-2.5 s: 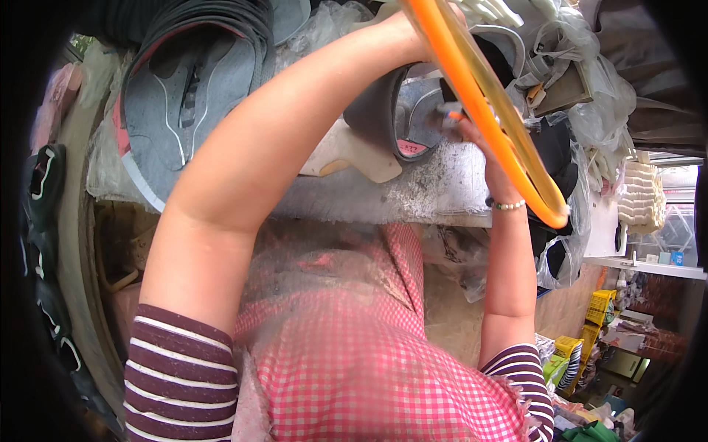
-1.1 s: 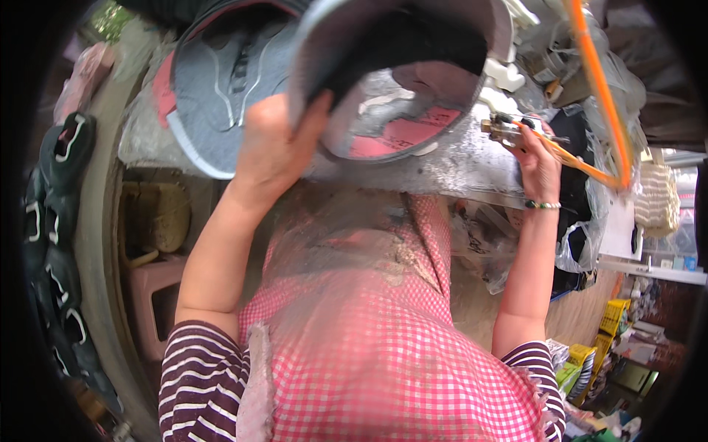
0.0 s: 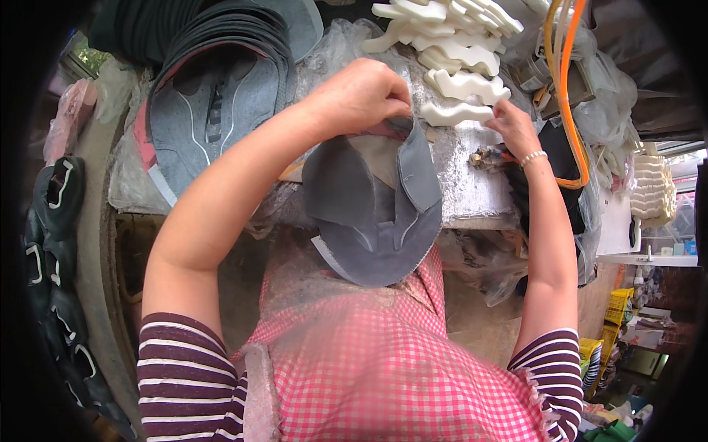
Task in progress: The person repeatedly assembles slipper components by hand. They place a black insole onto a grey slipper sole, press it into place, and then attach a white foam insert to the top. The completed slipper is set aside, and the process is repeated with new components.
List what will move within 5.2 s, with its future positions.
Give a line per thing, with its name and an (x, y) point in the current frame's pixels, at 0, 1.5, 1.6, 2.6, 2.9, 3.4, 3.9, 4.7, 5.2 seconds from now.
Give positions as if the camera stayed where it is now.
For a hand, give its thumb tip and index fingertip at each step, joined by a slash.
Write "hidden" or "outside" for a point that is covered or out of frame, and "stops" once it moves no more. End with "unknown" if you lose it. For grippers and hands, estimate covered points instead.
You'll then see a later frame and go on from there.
grey shoe upper: (374, 204) (373, 208) (373, 209) (363, 212) (370, 217) (375, 229) (348, 234) (421, 285) (410, 240)
white wavy foam insert: (456, 113) (356, 139) (356, 139) (346, 161) (379, 129) (416, 140) (386, 130) (421, 192) (300, 232)
left hand: (405, 109)/(403, 103) (407, 108)/(390, 116) (402, 108)/(388, 115) (361, 123)/(360, 128) (368, 138)/(368, 114) (391, 129)/(405, 111) (346, 131)/(368, 97) (373, 188)/(390, 167) (387, 139)/(387, 124)
right hand: (488, 124)/(495, 116) (402, 131)/(412, 120) (402, 134)/(410, 122) (388, 147)/(385, 137) (393, 131)/(404, 106) (419, 199)/(448, 161) (417, 188)/(421, 124) (487, 170)/(457, 166) (411, 141)/(414, 126)

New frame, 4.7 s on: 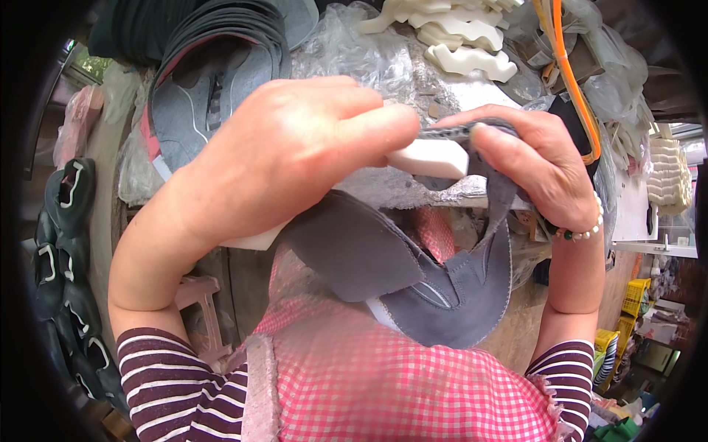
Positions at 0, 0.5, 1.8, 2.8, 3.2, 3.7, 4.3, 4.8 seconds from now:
grey shoe upper: (415, 260) (410, 215) (453, 182) (380, 166) (339, 93) (357, 116) (325, 74) (433, 61)
glue spray gun with orange hose: (504, 130) (504, 130) (504, 130) (504, 130) (504, 130) (514, 143) (518, 152) (629, 167)
white wavy foam insert: (412, 158) (296, 209) (421, 214) (279, 181) (304, 181) (327, 200) (318, 177) (289, 55)
left hand: (363, 157)/(376, 132) (381, 111)/(379, 95) (394, 275)/(418, 196) (299, 218)/(299, 181) (330, 198)/(330, 183) (309, 210)/(319, 194) (342, 188)/(342, 178) outside
right hand: (482, 131)/(453, 131) (407, 111)/(408, 96) (472, 271)/(497, 265) (470, 171)/(473, 156) (509, 132)/(507, 128) (507, 145)/(526, 120) (531, 150)/(539, 115) (621, 167)/(631, 125)

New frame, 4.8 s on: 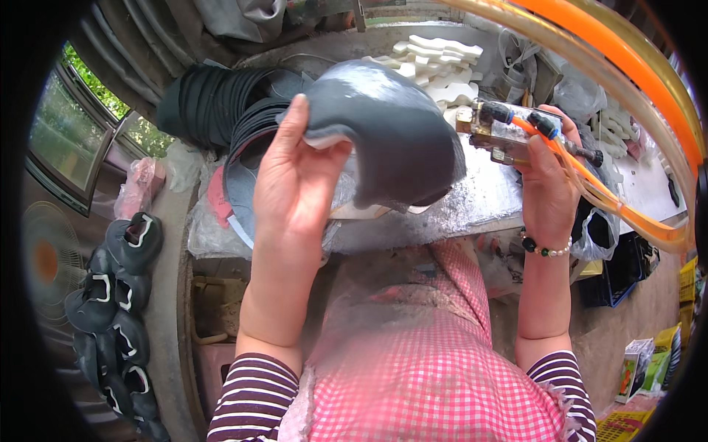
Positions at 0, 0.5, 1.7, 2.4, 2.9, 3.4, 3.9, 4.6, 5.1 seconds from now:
grey shoe upper: (382, 133) (366, 137) (57, 295) (70, 295) hidden hidden hidden hidden hidden
glue spray gun with orange hose: (511, 133) (488, 134) (454, 164) (478, 181) (458, 164) (428, 176) (424, 189) (468, 160) (464, 158)
white wavy foam insert: (327, 141) (319, 138) (60, 292) (69, 282) hidden hidden hidden hidden hidden
grey shoe upper: (243, 182) (243, 182) (243, 182) (275, 198) (388, 193) (383, 194) (390, 193) (368, 190) (391, 196)
left hand: (296, 107)/(308, 99) (276, 115)/(289, 111) (60, 284)/(46, 274) (254, 171)/(243, 162) (354, 184)/(341, 168) (351, 200)/(341, 178) (356, 194)/(349, 181) (305, 196)/(313, 185) (321, 207)/(319, 184)
right hand: (535, 139)/(542, 107) (503, 135)/(519, 103) (490, 160)/(479, 148) (514, 185)/(502, 165) (473, 164)/(475, 145) (434, 173)/(437, 150) (437, 188)/(441, 165) (482, 152)/(484, 143) (533, 175)/(531, 168)

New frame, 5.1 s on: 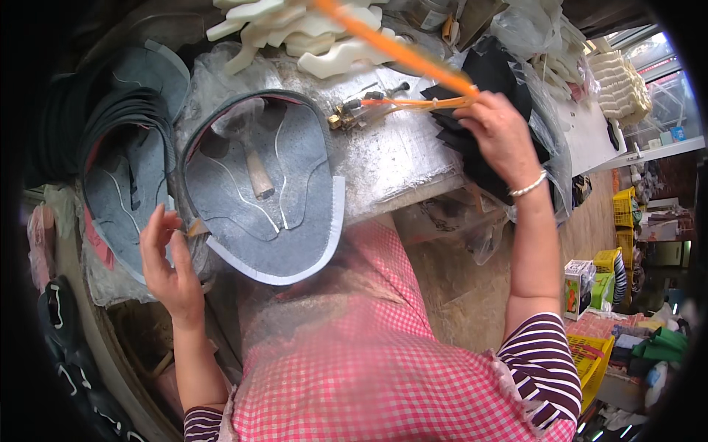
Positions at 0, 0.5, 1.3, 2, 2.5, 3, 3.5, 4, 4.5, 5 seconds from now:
glue spray gun with orange hose: (360, 110) (360, 110) (360, 110) (360, 110) (360, 110) (360, 110) (360, 110) (360, 110) (370, 116) (285, 152)
grey shoe upper: (263, 186) (263, 186) (263, 186) (263, 186) (263, 186) (263, 186) (221, 111) (190, 171) (213, 153) (219, 153)
black fabric insole piece: (492, 110) (471, 121) (360, 241) (282, 220) (282, 215) (277, 217) (257, 73) (165, 162) (186, 145) (216, 130)
left hand: (177, 230)/(165, 202) (234, 258)/(234, 242) (305, 312)/(301, 249) (247, 216)/(233, 214) (249, 214)/(237, 202) (239, 264)/(247, 234) (116, 154)/(108, 130) (159, 224)/(156, 210) (203, 220)/(185, 204) (207, 218)/(181, 198)
right hand: (461, 124)/(458, 115) (460, 107)/(461, 101) (383, 307)/(379, 300) (312, 185)/(301, 177) (312, 179)/(309, 172) (334, 153)/(343, 145) (438, 136)/(470, 69) (398, 108)/(390, 113) (379, 123)/(382, 90) (299, 154)/(306, 118)

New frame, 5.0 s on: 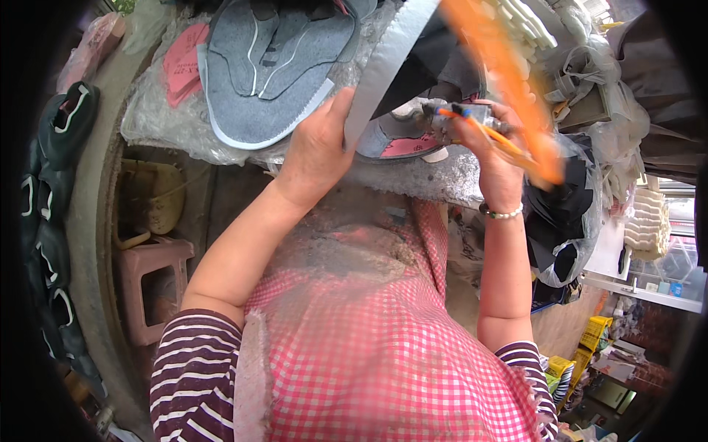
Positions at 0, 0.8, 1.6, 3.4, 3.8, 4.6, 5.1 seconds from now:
glue spray gun with orange hose: (459, 122) (519, 142) (561, 142) (521, 148) stops
grey shoe upper: (404, 83) (497, 119) (499, 112) (421, 163) (400, 170) (400, 186) (415, 186)
black fabric insole piece: (418, 66) (533, 100) (543, 96) hidden hidden hidden hidden
white wavy foam insert: (501, 85) (501, 85) (501, 85) (501, 85) (498, 85) (399, 122) (412, 142)
left hand: (354, 122)/(358, 89) (516, 87)/(503, 76) (525, 81)/(515, 74) (379, 117)/(401, 102) (439, 96)/(442, 92) (448, 101)/(439, 107) (407, 120)/(415, 113)
right hand: (465, 130)/(477, 110) (531, 150)/(539, 135) (550, 143)/(563, 129) (519, 113)/(520, 102) (517, 108)/(523, 104) (451, 134)/(469, 133) (462, 156)/(453, 141)

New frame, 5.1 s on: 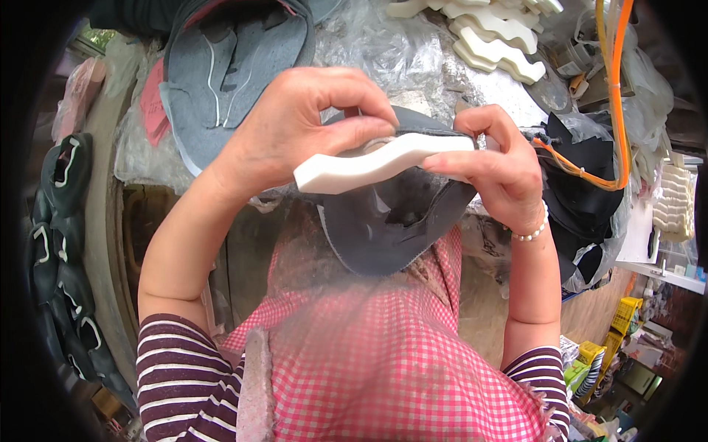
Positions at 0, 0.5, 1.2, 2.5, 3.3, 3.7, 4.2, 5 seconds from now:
glue spray gun with orange hose: (538, 144) (538, 144) (538, 144) (538, 144) (538, 144) (538, 144) (517, 140) (573, 167)
grey shoe upper: (396, 210) (382, 209) (441, 236) (443, 183) (450, 191) (393, 172) (381, 107) (390, 83)
white wavy foam insert: (385, 158) (402, 115) (425, 131) (379, 205) (453, 236) (310, 145) (344, 192) (351, 144)
left hand: (375, 132)/(385, 121) (372, 121)/(380, 90) (405, 140)/(421, 125) (352, 205)/(372, 181) (399, 260)/(422, 226) (326, 217)/(316, 172) (339, 204)/(338, 195) (369, 168)/(347, 159)
right hand: (456, 165)/(436, 151) (428, 132)/(445, 99) (500, 152)/(483, 130) (397, 228)/(433, 169) (441, 260)/(511, 250) (525, 166)/(536, 149) (527, 146)/(534, 133) (588, 166)/(599, 126)

